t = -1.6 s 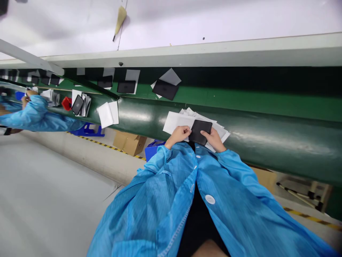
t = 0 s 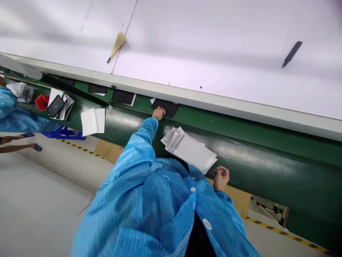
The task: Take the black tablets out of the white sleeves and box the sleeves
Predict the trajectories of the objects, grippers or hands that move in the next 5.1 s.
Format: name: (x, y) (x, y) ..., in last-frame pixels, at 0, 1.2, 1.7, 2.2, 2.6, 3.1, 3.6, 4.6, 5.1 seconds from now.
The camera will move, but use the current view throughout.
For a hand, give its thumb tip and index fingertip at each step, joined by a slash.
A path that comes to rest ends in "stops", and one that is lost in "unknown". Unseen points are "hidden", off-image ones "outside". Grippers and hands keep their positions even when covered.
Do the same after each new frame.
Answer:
black tablet: (166, 108) (208, 144) (200, 147) (193, 150) (187, 153) (179, 163) (183, 164) (183, 165) hidden
white sleeve: (153, 101) (174, 109) (175, 113) (149, 144) (159, 146) (155, 150) (156, 149) (172, 156) (175, 154)
left hand: (162, 115)/(165, 115) (172, 121)/(175, 119) (175, 125)/(178, 125) (163, 142)/(165, 143) (171, 144)/(173, 146) (172, 145)/(172, 148) (173, 147)/(174, 148) (187, 146)/(187, 148) (193, 154)/(192, 155)
right hand: (216, 165)/(219, 167) (210, 151)/(212, 149) unknown

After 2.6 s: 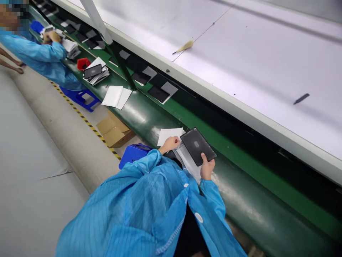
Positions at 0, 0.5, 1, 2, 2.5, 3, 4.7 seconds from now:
black tablet: (198, 146) (190, 149) (192, 151) (192, 151) hidden hidden hidden
white sleeve: (170, 136) (166, 137) (170, 135) (183, 145) (185, 145) (199, 162) (205, 159)
black tablet: (159, 94) (159, 94) (159, 94) (159, 94) (159, 94) (159, 94) (189, 128)
white sleeve: (169, 89) (169, 89) (169, 89) (169, 89) (169, 89) (169, 89) (204, 130)
left hand: (177, 142)/(177, 144) (178, 143)/(177, 146) (179, 145)/(179, 146) (192, 148)/(191, 150) (195, 157)/(193, 158) (192, 155)/(197, 155) (183, 155)/(190, 148)
right hand: (202, 153)/(204, 152) (192, 153)/(194, 150) (193, 152)/(194, 149) (192, 151)/(189, 151) (196, 156)/(198, 153) (207, 176)/(209, 176) (189, 136)/(188, 136)

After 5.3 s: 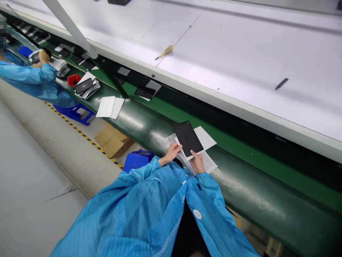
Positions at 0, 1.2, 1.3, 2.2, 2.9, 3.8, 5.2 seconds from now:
black tablet: (188, 138) (201, 145) (202, 144) (201, 144) (200, 144) (200, 146) (197, 153)
white sleeve: (203, 139) (165, 139) (167, 139) (157, 139) (165, 142) (165, 141) (185, 144)
left hand: (183, 145)/(182, 148) (171, 150)/(171, 144) (172, 150)/(171, 145) (156, 132)/(156, 134) (179, 146)/(177, 144) (176, 142)/(175, 145) (195, 151)/(189, 153)
right hand: (190, 149)/(191, 147) (202, 156)/(204, 155) (202, 155)/(204, 155) (203, 154)/(205, 153) (202, 155)/(204, 154) (202, 155)/(203, 153) (189, 154)/(192, 153)

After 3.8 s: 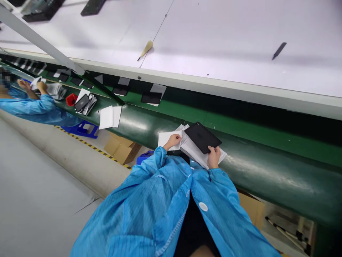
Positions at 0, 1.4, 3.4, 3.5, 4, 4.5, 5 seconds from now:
black tablet: (203, 138) (201, 147) hidden hidden hidden hidden hidden
white sleeve: (168, 140) (185, 140) (205, 144) stops
black tablet: (151, 98) (151, 98) (180, 109) (180, 115) (182, 137) (196, 134) (213, 128)
white sleeve: (158, 90) (158, 90) (186, 99) (193, 102) (194, 124) (205, 128) (171, 137)
left hand: (180, 138)/(180, 141) (199, 144)/(194, 147) (172, 118)/(176, 117) (173, 126)/(177, 123) (172, 143)/(166, 141) (174, 133)/(173, 133) (156, 135)/(155, 139)
right hand: (208, 146)/(210, 144) (194, 148)/(198, 146) unknown

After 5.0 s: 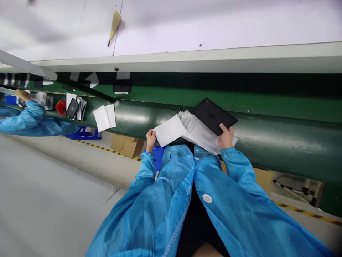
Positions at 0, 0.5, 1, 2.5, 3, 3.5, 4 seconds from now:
black tablet: (215, 116) (210, 112) (203, 117) (193, 127) (190, 128) hidden hidden
white sleeve: (170, 131) (170, 131) (167, 128) (167, 130) (177, 125) (182, 126) (199, 129)
left hand: (156, 128)/(156, 132) (182, 135)/(179, 133) (178, 131)/(172, 136) (185, 127)/(179, 133) (195, 129)/(191, 135) (197, 129)/(195, 135) (179, 127)/(179, 125)
right hand: (219, 123)/(222, 121) (218, 122)/(220, 121) (214, 124)/(215, 124) (202, 130)/(204, 129) (193, 134)/(193, 133) (194, 134)/(201, 128) (213, 137)/(212, 128)

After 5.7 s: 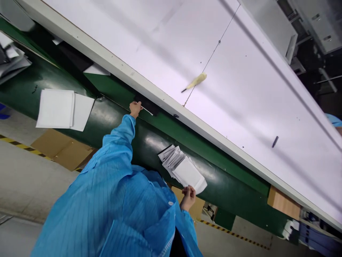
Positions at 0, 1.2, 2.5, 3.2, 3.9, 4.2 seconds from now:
black tablet: (147, 106) (157, 148) (165, 153) (163, 155) (163, 158) (163, 159)
white sleeve: (147, 111) (135, 143) (134, 145) (131, 147) (133, 146) (135, 151)
left hand: (141, 103)/(139, 104) (127, 142)/(124, 146) (147, 145)/(148, 144) (147, 149)/(147, 147) (146, 149)/(147, 149) (148, 150)/(148, 150)
right hand: (189, 186)/(188, 187) (164, 153)/(164, 151) (169, 157)/(168, 154) (168, 159)/(168, 158) (167, 161)/(167, 161) (166, 161)/(166, 161)

